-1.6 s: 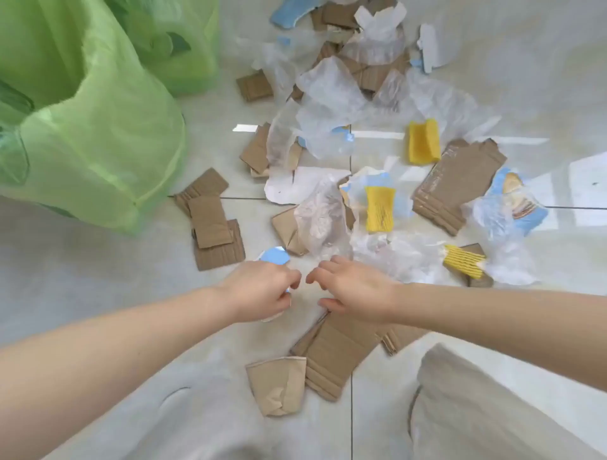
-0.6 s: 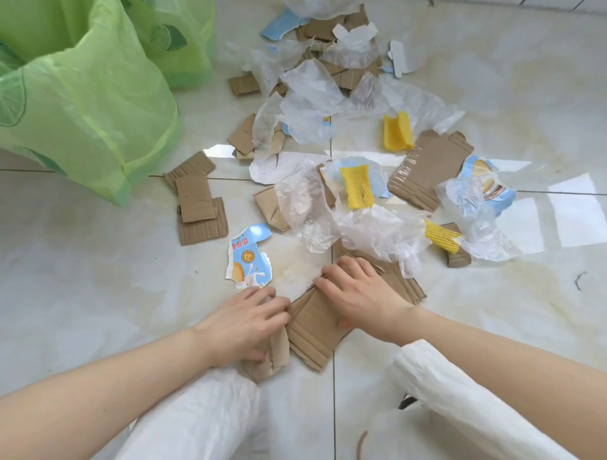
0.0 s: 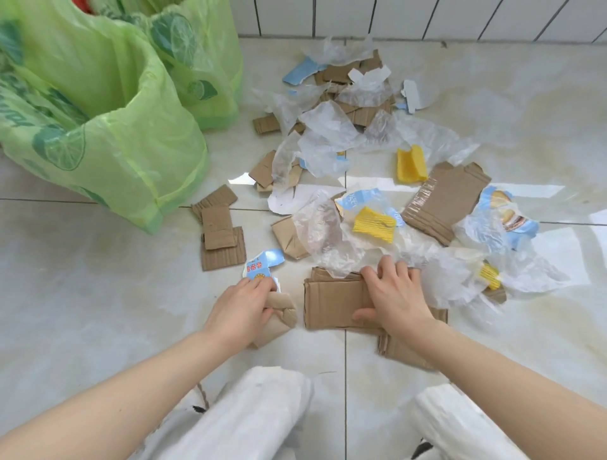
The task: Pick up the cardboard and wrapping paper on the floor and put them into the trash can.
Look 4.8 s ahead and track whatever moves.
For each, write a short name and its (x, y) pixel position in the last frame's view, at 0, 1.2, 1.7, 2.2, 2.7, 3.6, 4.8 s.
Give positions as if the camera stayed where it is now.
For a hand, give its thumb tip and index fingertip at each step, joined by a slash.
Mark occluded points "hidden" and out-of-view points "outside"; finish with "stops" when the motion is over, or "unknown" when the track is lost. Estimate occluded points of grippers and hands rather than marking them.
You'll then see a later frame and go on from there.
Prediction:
folded tan paper: (275, 318) (254, 305) (256, 307) (239, 269) (224, 228) (121, 124) hidden
blue milk carton scrap: (262, 269) (276, 283) (275, 283) (237, 257) (244, 266) (188, 193) hidden
large folded cardboard piece: (341, 302) (330, 307) (317, 304) (311, 271) (296, 229) (246, 131) (131, 106)
small cardboard rectangle: (218, 227) (218, 227) (218, 227) (218, 227) (213, 268) hidden hidden
crumpled translucent plastic bag: (446, 272) (375, 256) stops
left hand: (275, 302)/(275, 287) (260, 288)/(259, 282) (258, 291)/(257, 286) (234, 269)/(227, 254) (223, 230)/(216, 233) (125, 136)/(112, 117) (61, 71)/(58, 63)
right hand: (359, 330)/(377, 291) (368, 351)/(368, 309) (353, 327)/(346, 295) (327, 275)/(326, 271) (307, 223)/(306, 220) (247, 108)/(245, 99) (126, 26)/(138, 35)

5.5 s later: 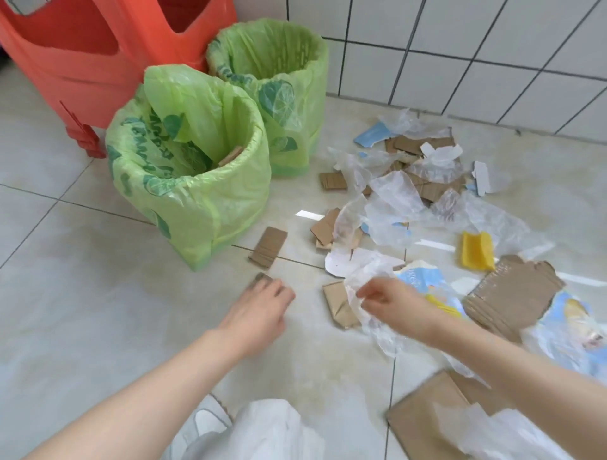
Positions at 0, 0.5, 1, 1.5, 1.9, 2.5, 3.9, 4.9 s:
square corrugated cardboard scrap: (262, 282) (276, 300) (279, 303) (284, 292) (278, 268) (299, 317) (355, 308) (357, 335)
creased tan paper pouch: (341, 304) (341, 304) (344, 302) (340, 319) (352, 345) (332, 393) (402, 380) (405, 356)
medium ribbed cardboard piece: hidden (378, 318) (378, 318) (378, 318) (378, 318) (356, 328) (383, 385) (387, 346)
torn white paper sheet: (358, 263) (358, 263) (358, 263) (358, 263) (358, 263) (358, 263) (363, 287) (361, 341)
large plain cardboard panel: (432, 417) (432, 417) (432, 417) (432, 417) (432, 417) (432, 417) (432, 417) (421, 398)
flat yellow mesh sleeve: (443, 306) (495, 321) stops
crinkled clear plastic wrapper: (372, 304) (410, 298) (418, 302) stops
left hand: (278, 316)/(290, 300) (261, 317)/(289, 286) (279, 318)/(283, 269) (287, 303)/(275, 285) (283, 263)/(266, 247) (303, 312)/(289, 300) (343, 313)/(342, 311) (342, 339)/(336, 332)
right hand: (366, 305)/(356, 300) (435, 340)/(433, 317) (370, 315)/(361, 284) (375, 346)/(365, 310) (369, 374)/(374, 333) (345, 394)/(352, 369) (410, 390)/(414, 376) (420, 365)/(421, 355)

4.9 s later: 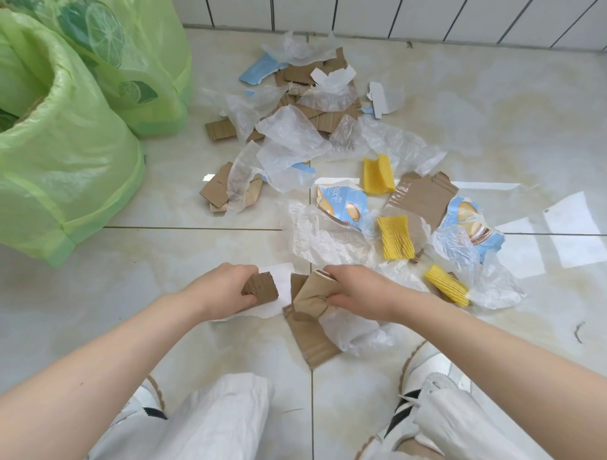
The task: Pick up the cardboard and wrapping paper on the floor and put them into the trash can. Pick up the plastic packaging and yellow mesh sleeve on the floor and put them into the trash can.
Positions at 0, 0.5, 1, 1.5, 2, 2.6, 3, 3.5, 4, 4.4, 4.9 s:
square corrugated cardboard scrap: (261, 287) (232, 281) (238, 279) (232, 275) (154, 211) outside outside hidden hidden hidden hidden
creased tan paper pouch: (315, 294) (351, 303) (325, 334) (307, 312) (289, 203) (126, 72) outside (4, 113) stops
medium ribbed cardboard piece: (300, 289) (321, 306) (300, 330) (282, 309) (282, 179) (117, 32) outside hidden hidden hidden hidden
torn white paper sheet: (270, 292) (247, 283) (253, 281) (246, 288) (191, 219) outside outside outside stops
large plain cardboard panel: (314, 332) (329, 312) (315, 360) (295, 331) (276, 198) (137, 83) outside (5, 78) stops
small smooth cardboard piece: (218, 186) (218, 186) (218, 186) (218, 186) (218, 186) (218, 186) (218, 186) (218, 186) (218, 186) (218, 186) (227, 175)
left hand: (253, 295)/(245, 290) (228, 290)/(217, 284) (232, 289)/(228, 271) (228, 286)/(218, 276) (166, 215)/(164, 210) outside outside outside (142, 141)/(150, 127) (228, 226)/(239, 222) (229, 185)/(218, 169)
right hand: (328, 299)/(329, 289) (355, 301)/(349, 296) (328, 323)/(321, 292) (318, 303)/(309, 286) (279, 206)/(282, 187) (108, 64)/(107, 38) outside (43, 31)/(43, 23) (277, 174)/(268, 173) (370, 231)/(364, 225) (343, 212)/(353, 172)

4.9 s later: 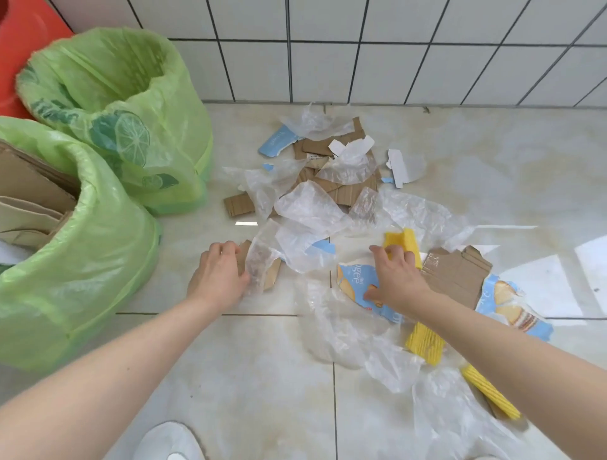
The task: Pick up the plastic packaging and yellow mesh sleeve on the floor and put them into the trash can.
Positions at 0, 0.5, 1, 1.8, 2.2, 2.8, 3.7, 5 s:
small smooth cardboard piece: (244, 256) (246, 272) (239, 280) (266, 306) (268, 300) (279, 294) (255, 305) outside
crumpled tan paper: (267, 274) (267, 274) (267, 274) (291, 321) (295, 317) (292, 324) (273, 319) outside
blue biscuit box scrap with lettering: (366, 289) (353, 339) (355, 347) (355, 344) (360, 344) (416, 303) (410, 306) (146, 192)
large cardboard with white print: (456, 276) (456, 276) (456, 276) (456, 276) (456, 276) (464, 273) (403, 298) (131, 203)
left hand: (246, 270)/(234, 251) (255, 293)/(242, 276) (232, 279)/(232, 280) (257, 317)/(255, 313) (267, 310)/(264, 300) (277, 314)/(272, 301) (264, 309)/(258, 309) outside
right hand: (366, 296)/(375, 250) (352, 339)/(360, 301) (355, 330)/(368, 296) (351, 356)/(358, 305) (357, 347)/(374, 304) (418, 292)/(435, 290) (411, 303)/(437, 293) (152, 163)/(147, 128)

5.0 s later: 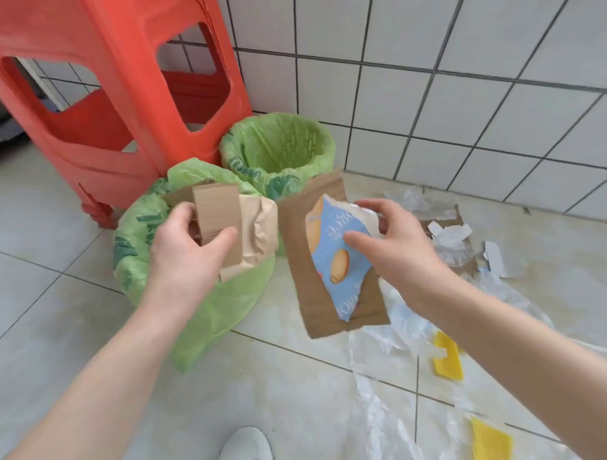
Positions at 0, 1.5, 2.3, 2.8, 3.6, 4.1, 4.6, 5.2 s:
crumpled tan paper: (253, 232) (195, 259) hidden hidden hidden hidden hidden hidden
large cardboard with white print: (332, 258) (187, 208) hidden hidden hidden hidden hidden hidden
long ribbed cardboard strip: (343, 261) (343, 261) (348, 260) (342, 283) (339, 307) (343, 308) (354, 307) (383, 281)
long smooth cardboard strip: hidden (420, 258) (420, 258) (420, 258) (420, 258) (420, 258) (420, 258) (433, 284)
cardboard piece with black print: hidden (446, 268) (446, 268) (446, 268) (457, 277) (475, 302) (476, 310) (476, 310)
crumpled white receipt: hidden hidden (412, 284) (412, 284) (412, 284) (412, 284) (403, 300) (488, 301)
small clear plastic wrapper: (446, 253) (446, 253) (446, 253) (480, 303) (496, 362) stops
left hand: (232, 226)/(225, 211) (361, 307)/(365, 303) (388, 277)/(388, 255) (384, 315)/(386, 284) (346, 312)/(355, 281) (334, 320)/(337, 296) (343, 300)/(350, 299) (397, 286)/(393, 280)
right hand: (347, 231)/(350, 206) (426, 297)/(418, 290) (424, 278)/(416, 266) (462, 342)/(463, 305) (439, 312)/(440, 291) (421, 319)/(420, 309) (400, 308)/(394, 296) (484, 309)/(483, 305)

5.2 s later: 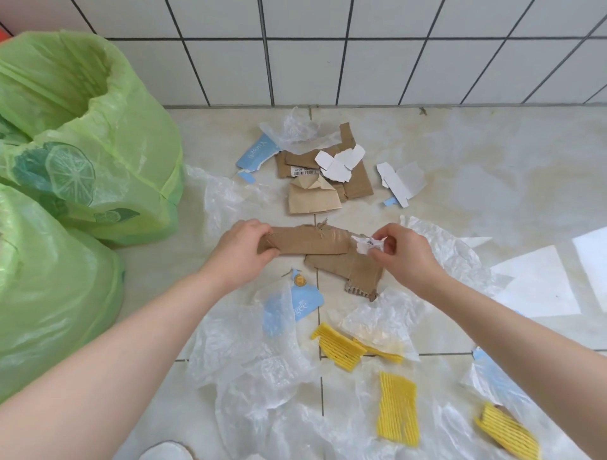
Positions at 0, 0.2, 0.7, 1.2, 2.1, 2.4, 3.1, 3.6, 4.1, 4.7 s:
long ribbed cardboard strip: (266, 244) (292, 240) (251, 243) (249, 273) (311, 314) (273, 363) (305, 289) (314, 272) (300, 269) (218, 231)
long smooth cardboard strip: (305, 241) (313, 240) (307, 247) (280, 252) (299, 295) (280, 331) (307, 321) (315, 325) (300, 326) (226, 301)
cardboard piece with black print: (349, 266) (349, 266) (342, 261) (328, 261) (362, 260) (423, 295) (472, 371) (490, 356) (438, 354) (422, 317)
crumpled white receipt: (367, 244) (373, 250) (351, 244) (339, 253) (367, 272) (423, 310) (471, 390) (500, 354) (461, 363) (447, 325)
light blue paper scrap: (292, 307) (292, 307) (292, 307) (292, 307) (292, 307) (292, 307) (314, 321) (323, 321) (317, 323) (260, 282)
blue biscuit box scrap with cookie picture: (509, 323) (509, 323) (509, 323) (509, 323) (509, 323) (509, 323) (509, 323) (405, 331) (384, 334) (370, 282)
left hand: (276, 248)/(273, 240) (296, 247)/(295, 235) (293, 253)/(294, 246) (271, 264)/(265, 262) (315, 284)/(312, 278) (294, 307)/(287, 308) (292, 308)/(288, 313) (309, 298)/(308, 302) (301, 311)/(300, 301) (239, 277)/(231, 269)
right hand: (374, 246)/(374, 241) (371, 251)/(376, 248) (348, 277)/(353, 230) (335, 253)/(358, 221) (364, 262)/(376, 259) (415, 297)/(422, 291) (456, 363)/(478, 378) (476, 325)/(483, 343) (441, 347)/(459, 341) (430, 299)/(437, 290)

